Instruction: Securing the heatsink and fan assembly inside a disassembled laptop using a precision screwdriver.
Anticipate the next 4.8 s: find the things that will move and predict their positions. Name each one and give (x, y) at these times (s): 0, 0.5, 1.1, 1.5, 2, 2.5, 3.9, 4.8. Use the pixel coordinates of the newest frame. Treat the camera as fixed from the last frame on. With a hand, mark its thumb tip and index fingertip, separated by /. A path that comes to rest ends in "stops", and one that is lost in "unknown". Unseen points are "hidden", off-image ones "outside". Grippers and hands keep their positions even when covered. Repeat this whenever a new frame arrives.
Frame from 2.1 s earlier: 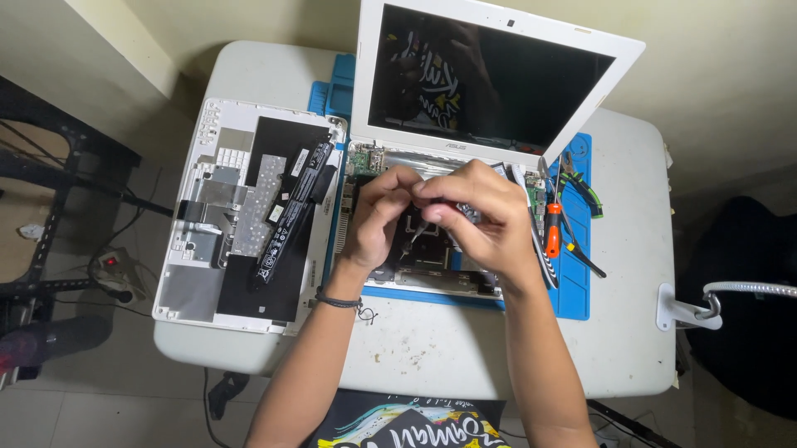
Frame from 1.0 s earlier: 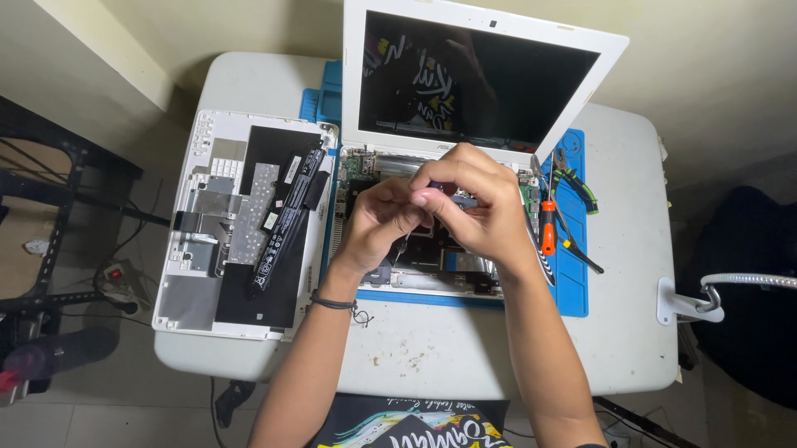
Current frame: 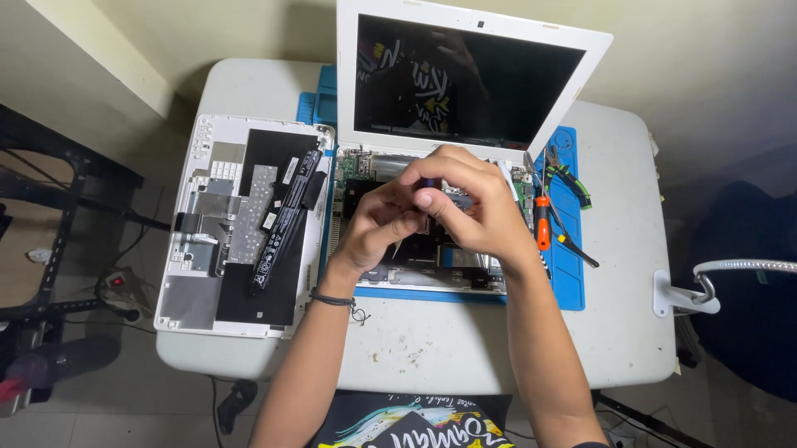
black precision screwdriver with blue cap: (415, 214) (411, 221) (410, 222) (407, 228) (419, 214) (412, 214) (395, 190) (394, 183)
left hand: (418, 215)/(422, 211) (415, 214)/(425, 222) (414, 206)/(416, 222) (415, 209)/(422, 215) (415, 212)/(420, 208) (412, 213)/(415, 206) (393, 180)/(413, 190) (392, 173)/(411, 182)
right hand: (411, 193)/(402, 184) (405, 197)/(408, 189) (400, 202)/(405, 196) (416, 190)/(401, 181) (413, 194)/(393, 173) (402, 195)/(383, 179) (432, 272)/(433, 238) (454, 264)/(454, 254)

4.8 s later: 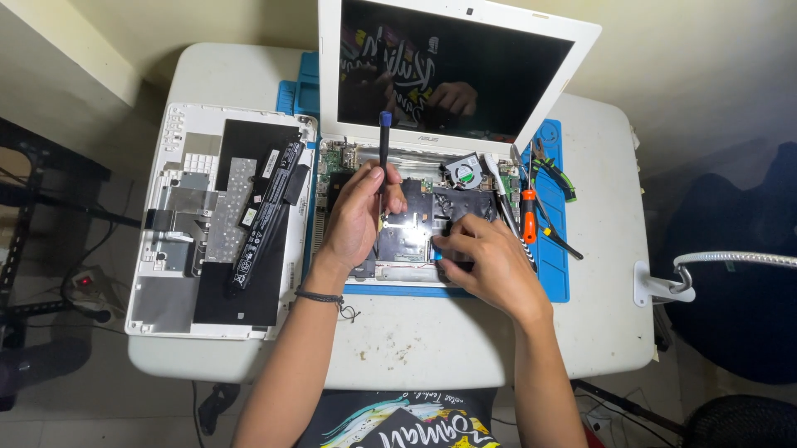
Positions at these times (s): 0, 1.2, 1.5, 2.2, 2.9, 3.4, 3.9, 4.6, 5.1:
black precision screwdriver with blue cap: (381, 180) (391, 179) (395, 179) (414, 189) (430, 199) (438, 199) (433, 198) (431, 197) (407, 174)
small silver laptop cooling fan: (463, 173) (463, 173) (463, 173) (463, 173) (463, 173) (463, 173) (463, 173) (463, 173) (441, 180)
left hand: (378, 170)/(398, 179) (391, 177)/(409, 186) (395, 178)/(414, 187) (426, 214)/(426, 197) (423, 245)/(432, 212) (424, 248)/(436, 207) (430, 244)/(437, 205) (432, 241)/(431, 211) (414, 187)/(419, 198)
right hand: (442, 262)/(442, 252) (438, 263)/(435, 250) (439, 262)/(432, 246) (443, 264)/(440, 245) (438, 260)/(437, 248) (438, 260)/(444, 245) (450, 243)/(452, 236) (461, 206)/(472, 187) (437, 200)/(465, 174)

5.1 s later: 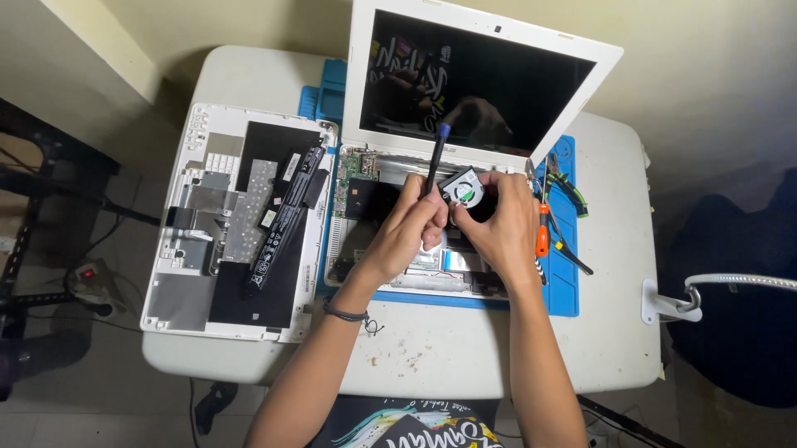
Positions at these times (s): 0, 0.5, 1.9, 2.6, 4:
black precision screwdriver with blue cap: (430, 183) (486, 198) (422, 173) (468, 202) (510, 195)
small silver laptop cooling fan: (463, 190) (360, 234) (354, 239) (364, 235) (364, 235)
left hand: (436, 196)/(440, 207) (478, 213)/(489, 221) (427, 181)/(447, 190) (466, 218)/(475, 223) (454, 205)/(457, 204)
right hand: (454, 209)/(483, 184) (363, 251)/(368, 209) (373, 273)/(380, 243) (498, 194)/(472, 167) (527, 184)/(518, 186)

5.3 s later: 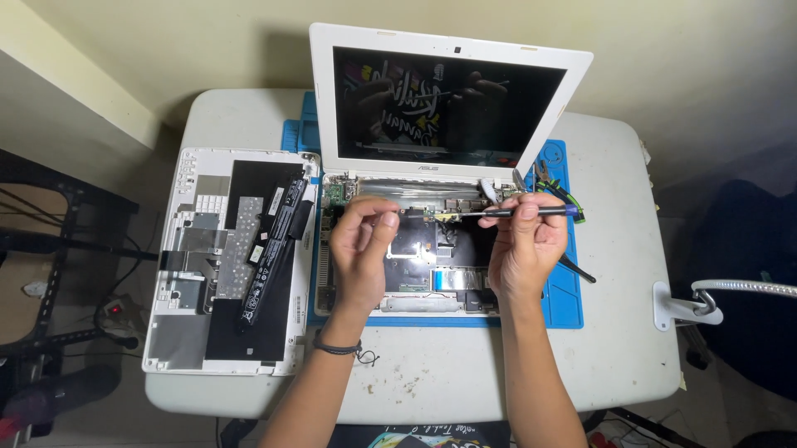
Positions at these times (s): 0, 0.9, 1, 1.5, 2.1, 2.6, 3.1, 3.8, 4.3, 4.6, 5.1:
black precision screwdriver with blue cap: (504, 213) (507, 215) (506, 214) (455, 232) (423, 239) (413, 244) (364, 238) (351, 233) (348, 232) (359, 222) (363, 229)
left hand: (393, 213)/(399, 206) (399, 213)/(402, 205) (405, 213)/(407, 204) (350, 234)/(361, 234) (347, 244)/(356, 245) (349, 245)/(357, 245) (351, 245)/(359, 243) (351, 244)/(356, 242) (354, 245)/(358, 242) (352, 244)/(359, 244) (348, 243)/(358, 239)
right hand: (533, 203)/(527, 199) (546, 212)/(544, 209) (547, 211)/(546, 208) (475, 224)/(493, 215) (425, 233)/(442, 227) (410, 243)/(429, 236) (366, 237)/(351, 198) (346, 221)/(339, 194) (345, 218)/(337, 220) (371, 204)/(347, 180) (363, 210)/(360, 211)

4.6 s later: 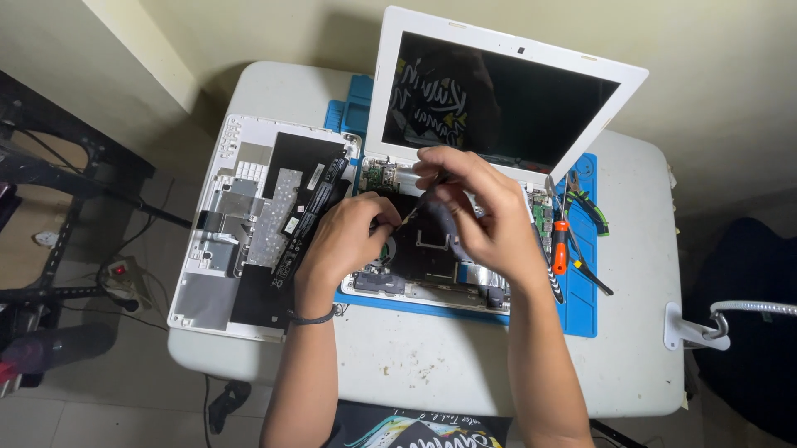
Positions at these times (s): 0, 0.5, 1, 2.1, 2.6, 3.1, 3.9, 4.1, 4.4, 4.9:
black precision screwdriver with blue cap: (422, 200) (420, 209) (481, 181) (500, 187) (502, 187) (501, 191) (533, 190) stops
left hand: (389, 227)/(397, 228) (387, 225)/(397, 223) (379, 219)/(405, 211) (444, 211)/(446, 206) (443, 209)/(443, 207) (442, 208)/(443, 207) (407, 190)/(414, 185) (418, 194)/(425, 187) (423, 195)/(429, 190) (430, 199)/(435, 186)
right hand: (436, 185)/(419, 158) (422, 191)/(421, 191) (525, 156)/(535, 143) (536, 169)/(550, 154) (537, 175)/(550, 159) (532, 179)/(546, 166) (597, 180)/(609, 166) (604, 184)/(617, 171) (611, 187)/(623, 175) (613, 187)/(626, 176)

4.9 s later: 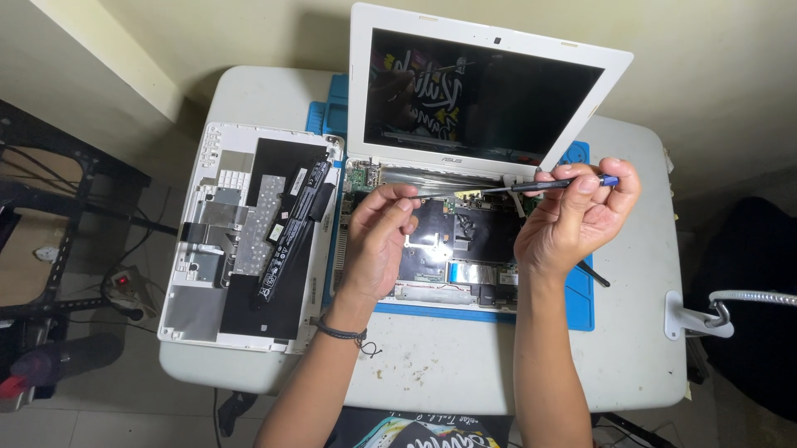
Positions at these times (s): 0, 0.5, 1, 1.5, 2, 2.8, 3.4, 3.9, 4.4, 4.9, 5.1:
black precision screwdriver with blue cap: (518, 188) (523, 186) (525, 187) (527, 189) (419, 241) (353, 249) (336, 252) (341, 253) (354, 247) (473, 196) (467, 196)
left hand: (409, 202)/(413, 188) (413, 203)/(415, 188) (412, 200)/(415, 186) (420, 204)/(421, 183) (373, 222)/(385, 220) (382, 217)/(376, 224) (355, 212)/(369, 225) (368, 210)/(378, 220) (359, 209)/(380, 216) (362, 211)/(381, 213) (387, 202)/(398, 201)
right hand: (596, 179)/(609, 167) (599, 181)/(610, 169) (601, 185)/(615, 172) (607, 184)/(620, 171) (446, 226)/(453, 215) (360, 254)/(348, 238) (348, 258)/(326, 252) (337, 243)/(325, 236) (357, 227)/(349, 226) (527, 174)/(535, 168) (508, 181)/(515, 177)

